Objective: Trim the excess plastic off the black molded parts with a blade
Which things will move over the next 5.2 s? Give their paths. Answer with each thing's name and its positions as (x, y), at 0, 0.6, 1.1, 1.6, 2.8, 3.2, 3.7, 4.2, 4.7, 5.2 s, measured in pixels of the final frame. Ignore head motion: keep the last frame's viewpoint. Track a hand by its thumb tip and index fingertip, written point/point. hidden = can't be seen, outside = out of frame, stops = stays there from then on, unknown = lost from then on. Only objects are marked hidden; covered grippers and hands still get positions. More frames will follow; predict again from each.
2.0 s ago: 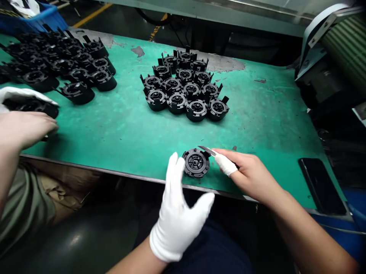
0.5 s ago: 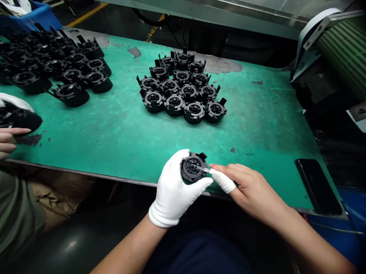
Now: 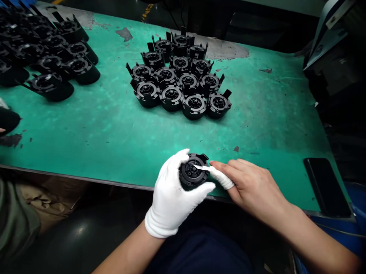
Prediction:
round black molded plastic part: (193, 172) (193, 171) (196, 173) (187, 174) (190, 177) (191, 177) (192, 176) (193, 176) (192, 180) (188, 172)
small metal trimming blade: (204, 168) (208, 179) (212, 175) (211, 173) (209, 184) (208, 187) (205, 182) (205, 183) (208, 189) (210, 167)
left hand: (208, 183)/(190, 157) (213, 181)/(191, 164) (215, 180)/(191, 168) (200, 187)/(186, 149) (206, 191)/(187, 158) (206, 190)/(186, 157) (207, 190)/(188, 157) (209, 192)/(189, 156) (196, 186)/(190, 149) (201, 179)/(185, 148)
right hand: (225, 176)/(211, 164) (231, 187)/(217, 175) (230, 186)/(219, 172) (228, 183)/(216, 174) (237, 200)/(214, 187) (234, 206)/(208, 185) (231, 199)/(208, 181) (231, 200)/(207, 182) (236, 200)/(211, 189) (227, 174)/(213, 165)

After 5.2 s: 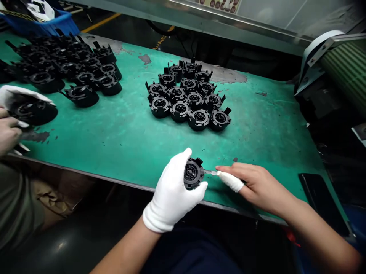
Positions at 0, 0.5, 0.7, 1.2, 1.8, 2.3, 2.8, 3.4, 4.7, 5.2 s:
round black molded plastic part: (192, 174) (191, 174) (192, 174) (193, 174) (185, 175) (188, 173) (189, 174) (184, 176) (166, 172) (167, 170)
small metal trimming blade: (212, 173) (204, 169) (203, 170) (201, 170) (205, 180) (203, 180) (201, 183) (191, 196) (199, 176) (203, 152)
left hand: (203, 183)/(190, 153) (198, 182)/(192, 152) (198, 182)/(192, 152) (200, 180)/(192, 153) (195, 189)/(185, 150) (199, 187)/(187, 150) (199, 188)/(193, 150) (193, 185)/(177, 157) (170, 181)/(147, 146) (180, 178)/(164, 149)
right hand: (226, 180)/(214, 172) (224, 173)/(209, 166) (224, 174)/(209, 166) (218, 176)/(207, 167) (226, 191)/(208, 181) (228, 192)/(204, 181) (227, 189)/(206, 186) (194, 210)/(186, 216) (211, 184)/(200, 177) (216, 161)/(205, 153)

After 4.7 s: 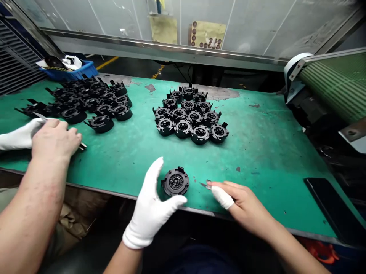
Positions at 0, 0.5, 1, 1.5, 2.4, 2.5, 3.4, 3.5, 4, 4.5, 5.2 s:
round black molded plastic part: (176, 183) (177, 181) (177, 182) (195, 210) (194, 212) (194, 213) (194, 213) (194, 214) (195, 214) (198, 222) (189, 212)
small metal trimming blade: (206, 186) (207, 163) (203, 167) (203, 181) (204, 212) (203, 214) (204, 212) (204, 211) (214, 208) (221, 226) (203, 212)
left hand: (180, 192)/(159, 161) (189, 189)/(173, 163) (189, 189)/(174, 164) (183, 204)/(186, 179) (190, 215)/(194, 203) (190, 217)/(194, 204) (191, 216)/(195, 205) (190, 216)/(194, 205) (190, 214)/(194, 204) (193, 229)/(191, 203) (194, 214)/(193, 198)
right hand: (217, 193)/(207, 187) (221, 171)/(210, 164) (217, 173)/(207, 166) (198, 231)/(194, 203) (212, 217)/(199, 213) (210, 220)/(200, 215) (210, 216)/(201, 223) (210, 214)/(203, 227) (214, 216)/(204, 215) (211, 225)/(204, 207) (215, 221)/(200, 222)

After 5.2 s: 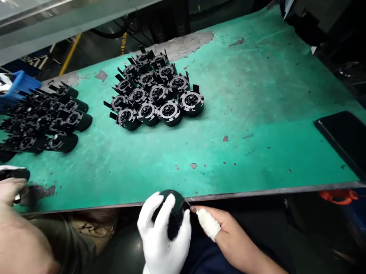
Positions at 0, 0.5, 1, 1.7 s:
left hand: (181, 210)/(172, 198) (181, 207)/(177, 200) (181, 208)/(176, 206) (182, 209)/(179, 216)
right hand: (202, 214)/(188, 216) (193, 206)/(186, 218) (193, 206)/(189, 221) (191, 205)/(194, 223)

